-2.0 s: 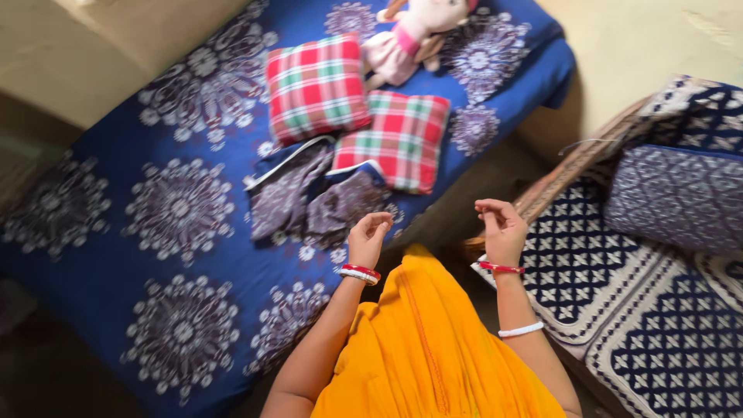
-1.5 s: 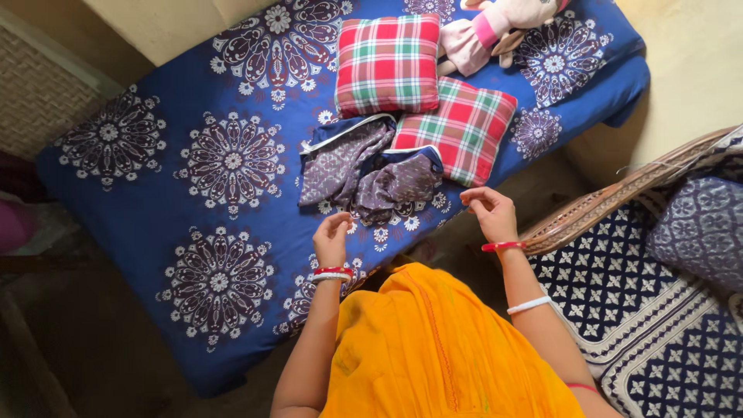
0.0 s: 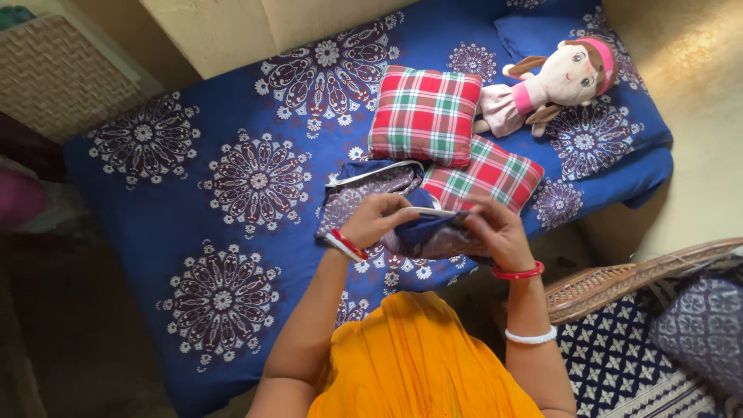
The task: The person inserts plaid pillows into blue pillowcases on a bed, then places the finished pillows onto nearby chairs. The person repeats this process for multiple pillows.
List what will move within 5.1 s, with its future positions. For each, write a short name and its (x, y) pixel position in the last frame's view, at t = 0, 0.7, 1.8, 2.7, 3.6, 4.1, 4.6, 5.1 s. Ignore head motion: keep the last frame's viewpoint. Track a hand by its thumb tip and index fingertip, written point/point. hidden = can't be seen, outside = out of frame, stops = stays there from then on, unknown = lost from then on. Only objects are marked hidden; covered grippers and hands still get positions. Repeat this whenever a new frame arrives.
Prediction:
blue and purple patterned zip pillowcase: (434, 235) (424, 265) (360, 221) (294, 198) stops
red plaid pillow: (488, 180) (488, 180) (488, 180) (488, 180) (469, 189) (491, 208) (399, 274) (339, 239)
left hand: (416, 218)/(414, 217) (331, 254)/(335, 235) (250, 200)/(250, 198) (294, 262)/(296, 252) (427, 219)/(430, 215) (411, 230)/(415, 226) (350, 283)/(355, 264) (346, 266)/(332, 253)
right hand: (467, 218)/(465, 200) (512, 234)/(522, 235) (464, 185)/(468, 177) (389, 233)/(389, 228) (486, 226)/(489, 238) (494, 232)/(499, 236) (451, 309)/(456, 286) (356, 309)/(353, 269)

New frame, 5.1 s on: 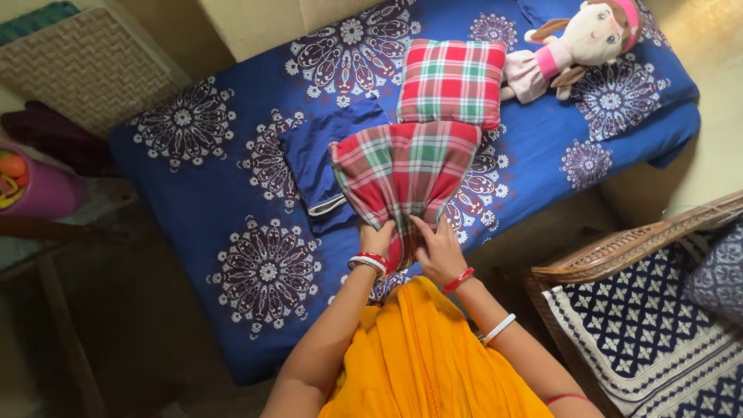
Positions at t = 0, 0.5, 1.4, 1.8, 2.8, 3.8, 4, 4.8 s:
blue and purple patterned zip pillowcase: (316, 157) (316, 157) (339, 148) (332, 136) (327, 135) (359, 132) (367, 118) (390, 151)
red plaid pillow: (404, 180) (422, 196) (363, 212) (330, 208) (373, 186) (355, 187) (375, 191) (393, 227)
left hand: (394, 220)/(378, 210) (431, 233)/(406, 220) (326, 213)/(328, 204) (321, 186)/(317, 182) (351, 211)/(345, 212) (412, 191)/(420, 184) (365, 174)/(339, 135) (367, 214)/(375, 211)
right hand: (416, 251)/(412, 213) (416, 253)/(430, 225) (406, 251)/(406, 238) (380, 237)/(376, 224) (387, 219)/(392, 206) (376, 200)/(390, 180) (391, 204)/(400, 194) (419, 210)/(425, 206)

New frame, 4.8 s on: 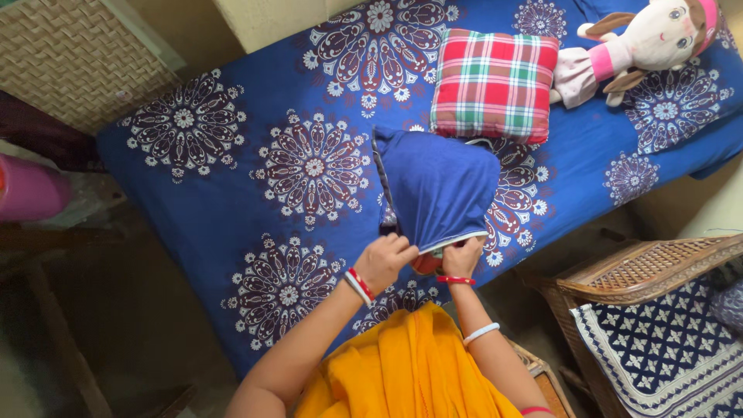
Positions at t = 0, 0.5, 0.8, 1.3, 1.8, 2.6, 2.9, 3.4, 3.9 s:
blue and purple patterned zip pillowcase: (434, 189) (425, 181) (446, 196) (416, 189) (416, 185) (413, 196) (409, 224) (398, 260) (411, 195)
red plaid pillow: (426, 262) (410, 252) (422, 250) (407, 234) (405, 228) (409, 243) (419, 234) (405, 243) (412, 213)
left hand: (402, 254)/(411, 251) (380, 238)/(369, 222) (370, 269)/(372, 258) (373, 244)/(374, 243) (374, 233)/(349, 211) (372, 218)/(370, 222) (358, 221)/(355, 227) (359, 227)/(338, 237) (365, 227)/(345, 233)
right hand: (451, 237)/(458, 233) (438, 233)/(443, 233) (445, 231)/(456, 232) (387, 257)/(406, 219) (379, 238)/(391, 203) (395, 278)/(397, 261) (454, 284)/(462, 273) (461, 269)/(455, 265) (474, 237)/(475, 231)

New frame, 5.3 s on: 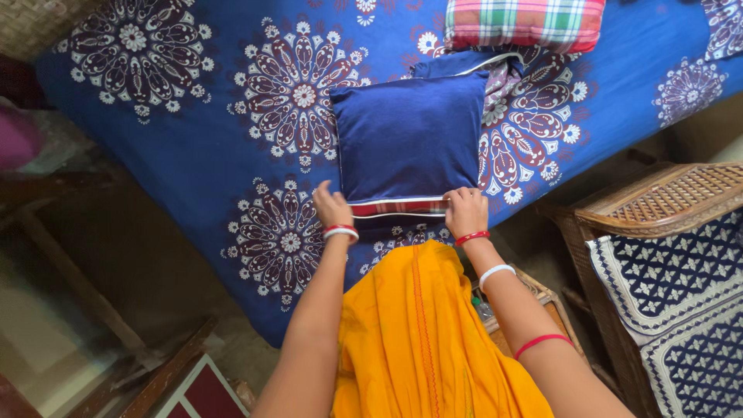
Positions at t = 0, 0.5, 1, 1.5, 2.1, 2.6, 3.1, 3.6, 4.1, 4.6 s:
blue and purple patterned zip pillowcase: (410, 145) (415, 143) (405, 145) (398, 139) (395, 143) (397, 147) (403, 143) (407, 147) (407, 152) (404, 137)
red plaid pillow: (397, 208) (418, 204) (419, 206) (393, 204) (387, 201) (384, 204) (371, 206) hidden hidden hidden
left hand: (339, 193)/(335, 184) (355, 191)/(361, 196) (393, 194)/(393, 184) (451, 217)/(453, 194) (444, 221)/(447, 208) (451, 202)/(448, 200) (423, 200)/(418, 204) (345, 206)/(341, 209) (357, 221)/(349, 216) (341, 207)/(329, 205)
right hand: (449, 205)/(445, 199) (402, 204)/(396, 200) (482, 194)/(483, 179) (465, 200)/(458, 196) (456, 210)/(456, 209) (454, 202)/(451, 203) (461, 202)/(464, 200) (473, 202)/(476, 197) (474, 206)/(486, 193) (475, 196)/(471, 192)

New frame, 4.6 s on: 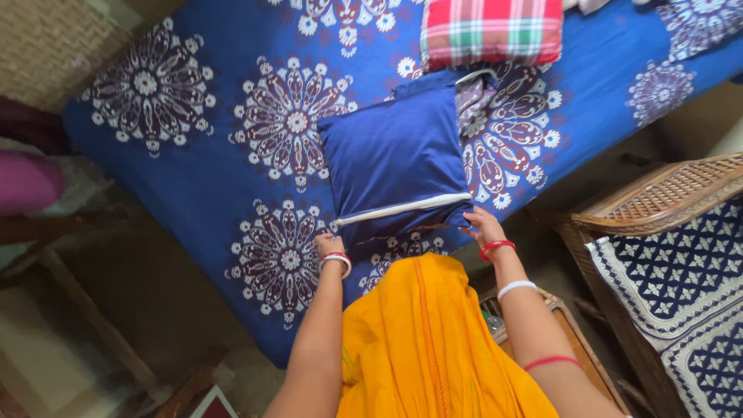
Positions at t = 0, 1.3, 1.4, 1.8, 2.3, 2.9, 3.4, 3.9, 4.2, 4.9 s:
blue and purple patterned zip pillowcase: (395, 160) (706, 325) (725, 335) outside outside outside outside outside outside outside
left hand: (340, 228)/(328, 227) outside outside outside outside outside outside outside outside outside
right hand: (465, 212)/(461, 209) outside outside outside outside outside outside outside outside outside

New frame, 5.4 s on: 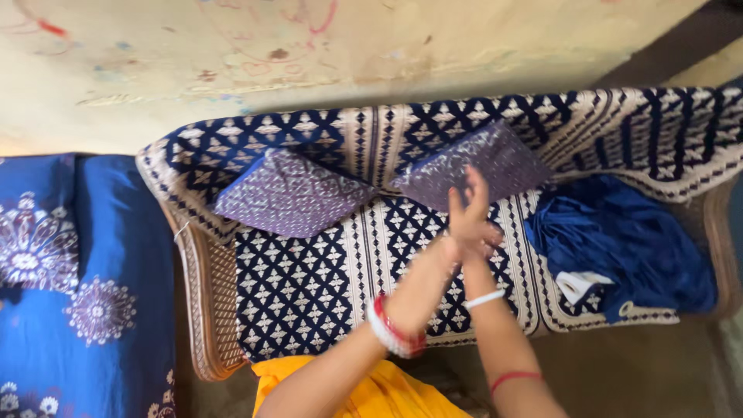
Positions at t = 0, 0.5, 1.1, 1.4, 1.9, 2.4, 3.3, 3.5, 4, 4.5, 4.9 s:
left hand: (448, 253)/(476, 249) outside outside outside outside outside outside outside outside outside outside
right hand: (453, 195)/(469, 174) (304, 263)/(296, 250) (164, 402)/(147, 394) outside outside outside outside outside outside outside outside

